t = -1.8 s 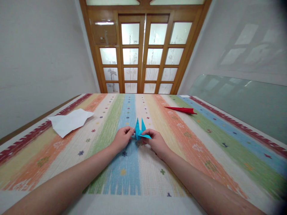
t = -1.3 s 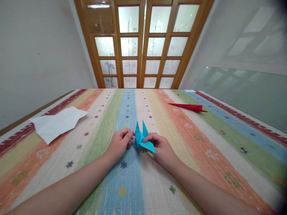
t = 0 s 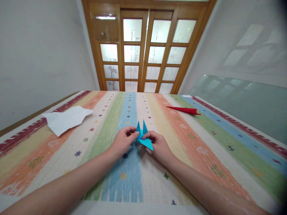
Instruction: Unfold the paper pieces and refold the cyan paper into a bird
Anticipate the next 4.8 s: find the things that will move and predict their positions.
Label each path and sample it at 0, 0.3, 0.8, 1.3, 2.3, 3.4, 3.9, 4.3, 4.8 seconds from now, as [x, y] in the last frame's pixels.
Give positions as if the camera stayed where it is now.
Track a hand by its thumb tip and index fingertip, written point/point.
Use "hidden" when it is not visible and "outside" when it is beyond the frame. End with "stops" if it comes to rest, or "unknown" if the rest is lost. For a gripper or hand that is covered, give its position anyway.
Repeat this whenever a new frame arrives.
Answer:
cyan origami paper: [143, 137] [139, 138] [139, 144] [142, 147] [138, 150] [135, 142] [133, 141] [135, 140] [137, 143]
left hand: [140, 133]/[139, 131] [136, 131]/[135, 131] [136, 138]/[138, 139] [139, 145]/[141, 140] [138, 144]/[136, 142] [125, 128]/[119, 118] [120, 126]/[118, 122] [124, 126]/[116, 118] [137, 146]/[143, 140]
right hand: [141, 142]/[143, 140] [148, 142]/[146, 141] [145, 145]/[145, 133] [145, 147]/[142, 146] [142, 154]/[140, 149] [147, 145]/[149, 151] [141, 150]/[142, 143] [142, 146]/[142, 141] [142, 147]/[142, 143]

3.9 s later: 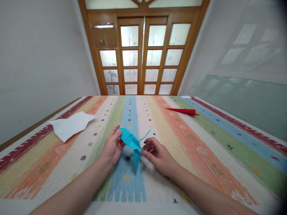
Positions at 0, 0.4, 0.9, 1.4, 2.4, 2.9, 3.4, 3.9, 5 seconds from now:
cyan origami paper: [134, 145] [136, 143] [138, 146] [139, 148] [142, 144] [144, 144] [143, 144] [143, 142] [142, 138]
left hand: [122, 130]/[120, 126] [125, 130]/[118, 123] [138, 149]/[144, 143] [139, 150]/[143, 147] [138, 149]/[141, 142] [139, 150]/[141, 140] [140, 150]/[142, 141] [137, 147]/[141, 139] [142, 143]/[142, 149]
right hand: [142, 153]/[143, 146] [143, 149]/[143, 144] [143, 150]/[143, 146] [144, 151]/[143, 147] [148, 145]/[147, 142] [150, 146]/[154, 149] [151, 144]/[153, 148] [152, 145]/[155, 149] [154, 144]/[157, 149]

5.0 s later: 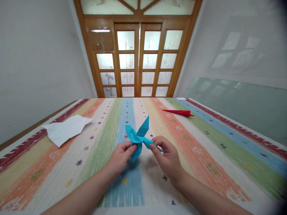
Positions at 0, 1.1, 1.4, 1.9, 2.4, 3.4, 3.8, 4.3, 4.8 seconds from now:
cyan origami paper: [139, 139] [134, 135] [136, 146] [143, 146] [143, 149] [138, 153] [137, 152] [138, 147] [142, 146]
left hand: [139, 145]/[140, 150] [127, 137]/[132, 147] [134, 152]/[132, 160] [141, 158]/[140, 164] [139, 156]/[139, 162] [139, 148]/[133, 151] [134, 148]/[137, 147] [132, 138]/[127, 130] [134, 140]/[135, 142]
right hand: [151, 145]/[154, 150] [150, 140]/[151, 142] [153, 137]/[152, 133] [151, 136]/[141, 142] [145, 147]/[141, 141] [138, 163]/[137, 150] [138, 157]/[144, 154] [146, 144]/[149, 147] [148, 145]/[152, 147]

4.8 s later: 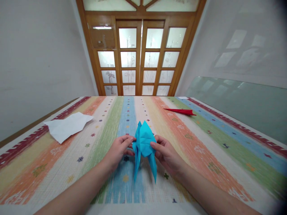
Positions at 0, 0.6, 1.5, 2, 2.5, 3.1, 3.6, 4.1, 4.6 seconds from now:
cyan origami paper: [144, 145] [141, 144] [135, 137] [131, 139] [131, 140] [142, 150] [134, 146] [130, 144] [127, 144]
left hand: [135, 138]/[136, 140] [136, 140]/[131, 146] [125, 132]/[122, 138] [121, 133]/[117, 138] [120, 133]/[117, 135] [133, 154]/[140, 136] [125, 138]/[129, 138] [120, 125]/[120, 133] [117, 126]/[118, 129]
right hand: [150, 143]/[154, 145] [156, 139]/[152, 149] [156, 138]/[154, 126] [155, 145]/[148, 135] [155, 146]/[150, 152] [154, 151]/[148, 157] [148, 160]/[138, 157] [147, 161]/[147, 165] [150, 158]/[148, 160]

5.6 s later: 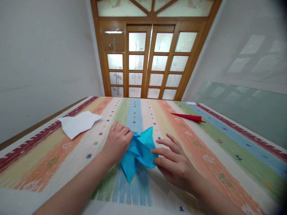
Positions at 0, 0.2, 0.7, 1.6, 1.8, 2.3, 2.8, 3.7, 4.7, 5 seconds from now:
cyan origami paper: [138, 150] [136, 156] [140, 145] [147, 143] [149, 139] [147, 140] [144, 137] [145, 135] [149, 141] [151, 143]
left hand: [132, 137]/[133, 137] [133, 139]/[133, 141] [128, 134]/[128, 134] [131, 136]/[131, 138] [133, 139]/[133, 141] [132, 137]/[131, 140] [127, 131]/[125, 133] [127, 133]/[124, 135] [150, 161]/[146, 164] [146, 156]/[146, 159]
right hand: [159, 160]/[156, 165] [157, 163]/[155, 168] [165, 153]/[161, 158] [158, 149]/[176, 126] [158, 144]/[155, 142] [164, 139]/[160, 140] [163, 138]/[159, 142] [161, 140]/[162, 146] [162, 141]/[163, 145] [164, 142]/[165, 145]

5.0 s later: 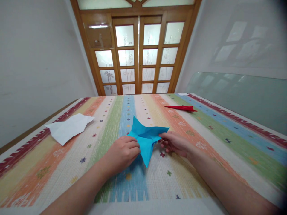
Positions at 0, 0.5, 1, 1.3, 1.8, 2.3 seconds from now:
cyan origami paper: [145, 138] [143, 154] [136, 170] [135, 162] [138, 164] [139, 165]
left hand: [140, 152]/[141, 154] [138, 150]/[140, 131] [138, 149]/[132, 153] [132, 140]/[127, 145] [139, 145]/[130, 152] [139, 147]/[129, 153]
right hand: [158, 136]/[159, 139] [156, 149]/[158, 152] [148, 149]/[151, 153] [145, 149]/[146, 151] [144, 152]/[145, 151] [147, 149]/[147, 150]

